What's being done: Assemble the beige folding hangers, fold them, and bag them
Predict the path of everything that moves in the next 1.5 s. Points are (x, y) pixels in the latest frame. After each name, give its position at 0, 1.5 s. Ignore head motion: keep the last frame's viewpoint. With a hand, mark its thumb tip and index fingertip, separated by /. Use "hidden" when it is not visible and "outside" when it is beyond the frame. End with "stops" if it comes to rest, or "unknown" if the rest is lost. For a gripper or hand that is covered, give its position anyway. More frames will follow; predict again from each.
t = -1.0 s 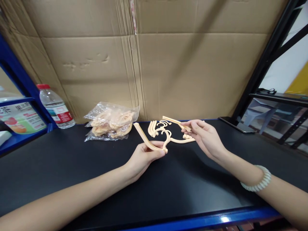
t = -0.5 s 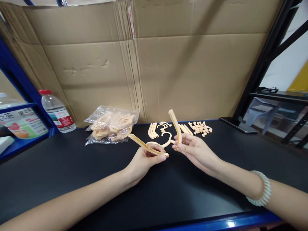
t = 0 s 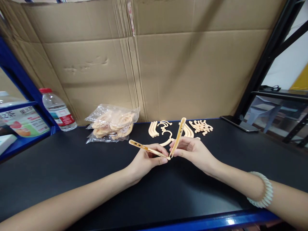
beige hanger arm with hook: (148, 150) (155, 147)
beige curved hanger arm: (178, 137) (185, 145)
left hand: (171, 161)/(168, 158) (144, 134)/(141, 135)
right hand: (172, 153)/(170, 147) (197, 143)/(195, 143)

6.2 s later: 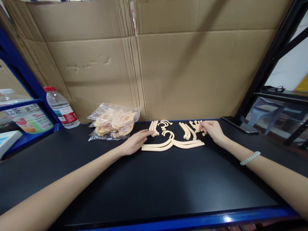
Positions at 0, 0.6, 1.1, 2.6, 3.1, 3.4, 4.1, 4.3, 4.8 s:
beige curved hanger arm: (150, 127) (150, 127) (150, 127) (146, 126) (149, 125) (153, 122) (165, 155) (166, 153) (150, 148)
beige hanger hook: hidden hidden hidden (170, 108) (177, 110) (174, 119) (170, 128) (179, 120) (176, 129)
left hand: (147, 138)/(155, 133) (146, 137)/(154, 133) (146, 138)/(154, 134) (143, 135)/(145, 137) (144, 132)/(145, 134) (155, 138)/(156, 138) (170, 157)/(162, 147) (170, 159)/(169, 146) (165, 151)/(157, 154)
right hand: (200, 123)/(200, 130) (199, 125)/(200, 132) (200, 125)/(200, 131) (174, 110)/(174, 111) (173, 123)/(174, 123) (173, 135)/(172, 136) (169, 144)/(167, 145) (175, 135)/(174, 136) (172, 142)/(174, 144)

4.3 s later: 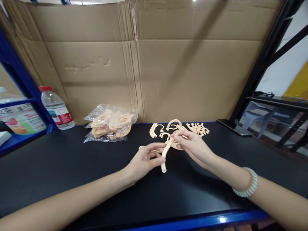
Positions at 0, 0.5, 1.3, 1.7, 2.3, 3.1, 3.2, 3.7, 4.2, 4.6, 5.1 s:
beige curved hanger arm: (164, 155) (149, 150) (150, 153) (151, 154) (148, 148) (146, 145) stops
beige hanger hook: (177, 122) (174, 130) (173, 134) (174, 135) (168, 137) (161, 134) (161, 134) (156, 137) (154, 143) (154, 144) (158, 137)
beige curved hanger arm: hidden (182, 130) (182, 130) (182, 130) (182, 130) (184, 130) (186, 130) (174, 125) (173, 134) (173, 138) (172, 137)
left hand: (168, 160)/(167, 147) (163, 152)/(155, 155) (164, 155)/(156, 160) (166, 156)/(158, 161) (168, 156)/(161, 154) (165, 153)/(158, 150) (165, 153)/(158, 150) (165, 153)/(158, 150) (165, 156)/(159, 150) (167, 157)/(159, 154) (166, 156)/(159, 154)
right hand: (173, 137)/(172, 138) (170, 143)/(172, 145) (168, 147)/(172, 147) (169, 148)/(173, 148) (168, 150)/(169, 148) (182, 134)/(181, 137) (183, 129)/(182, 132) (178, 132)/(178, 123) (168, 149)/(168, 144) (168, 155)/(166, 148) (165, 155)/(167, 150)

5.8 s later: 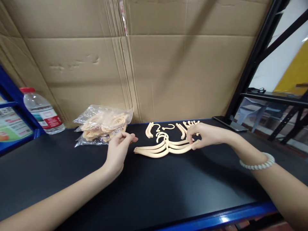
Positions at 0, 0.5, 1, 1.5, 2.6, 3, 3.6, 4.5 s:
beige hanger arm with hook: (152, 151) (152, 151) (152, 151) (157, 147) (153, 148) stops
left hand: (137, 135)/(133, 139) (151, 156)/(154, 159) (150, 154)/(154, 150) (150, 151)/(153, 148) (146, 148)/(152, 146) (144, 138)/(148, 132) (146, 138)/(149, 134) (136, 139)/(144, 138)
right hand: (193, 148)/(192, 145) (191, 150)/(192, 150) (193, 154)/(184, 139) (192, 147)/(187, 142) (205, 145)/(203, 146) (206, 144)/(204, 146) (206, 144)/(204, 148) (176, 129)/(173, 129)

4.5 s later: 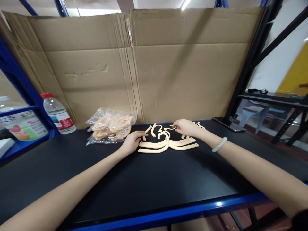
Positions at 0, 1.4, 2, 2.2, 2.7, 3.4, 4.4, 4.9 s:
beige curved hanger arm: (147, 132) (152, 140) (147, 146) (148, 147) (149, 148) (150, 151) (150, 142) (149, 142)
beige hanger hook: (172, 126) (173, 140) (174, 129) (171, 129) (169, 132) (169, 133) (166, 135) (164, 134)
left hand: (140, 138)/(148, 137) (161, 149)/(157, 144) (161, 150)/(155, 150) (161, 151)/(156, 151) (161, 151)/(158, 152) (163, 153)/(160, 156) (167, 154)/(160, 150) (165, 152)/(162, 149)
right hand: (177, 129)/(174, 129) (172, 136)/(169, 140) (168, 144)/(170, 144) (167, 142)/(167, 146) (167, 141)/(167, 147) (166, 143)/(172, 148) (172, 136)/(167, 134) (181, 133)/(180, 136)

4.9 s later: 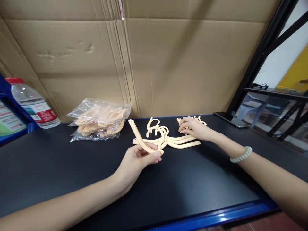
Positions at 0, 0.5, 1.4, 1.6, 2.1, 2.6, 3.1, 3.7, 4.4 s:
beige curved hanger arm: (142, 142) (139, 142) (144, 142) (144, 143) (143, 145) (144, 145) (144, 144) (141, 141) (148, 157)
beige hanger hook: (162, 132) (151, 137) (153, 139) (153, 140) (153, 140) (155, 140) (155, 137) (152, 132) (170, 142)
beige curved hanger arm: (182, 124) (168, 124) (171, 136) (171, 139) (166, 138) (165, 137) (166, 136) (176, 137) (183, 155)
left hand: (163, 153)/(159, 150) (162, 155)/(158, 150) (164, 160)/(162, 154) (164, 160)/(162, 154) (163, 161)/(160, 154) (164, 160)/(162, 157) (166, 161)/(163, 160) (162, 156)/(160, 152) (146, 151)/(142, 151)
right hand: (181, 129)/(179, 133) (178, 126)/(177, 125) (163, 153)/(162, 149) (164, 155)/(164, 152) (163, 157)/(162, 153) (163, 157)/(165, 154) (162, 156)/(166, 155) (168, 152)/(169, 146) (191, 154)/(191, 153)

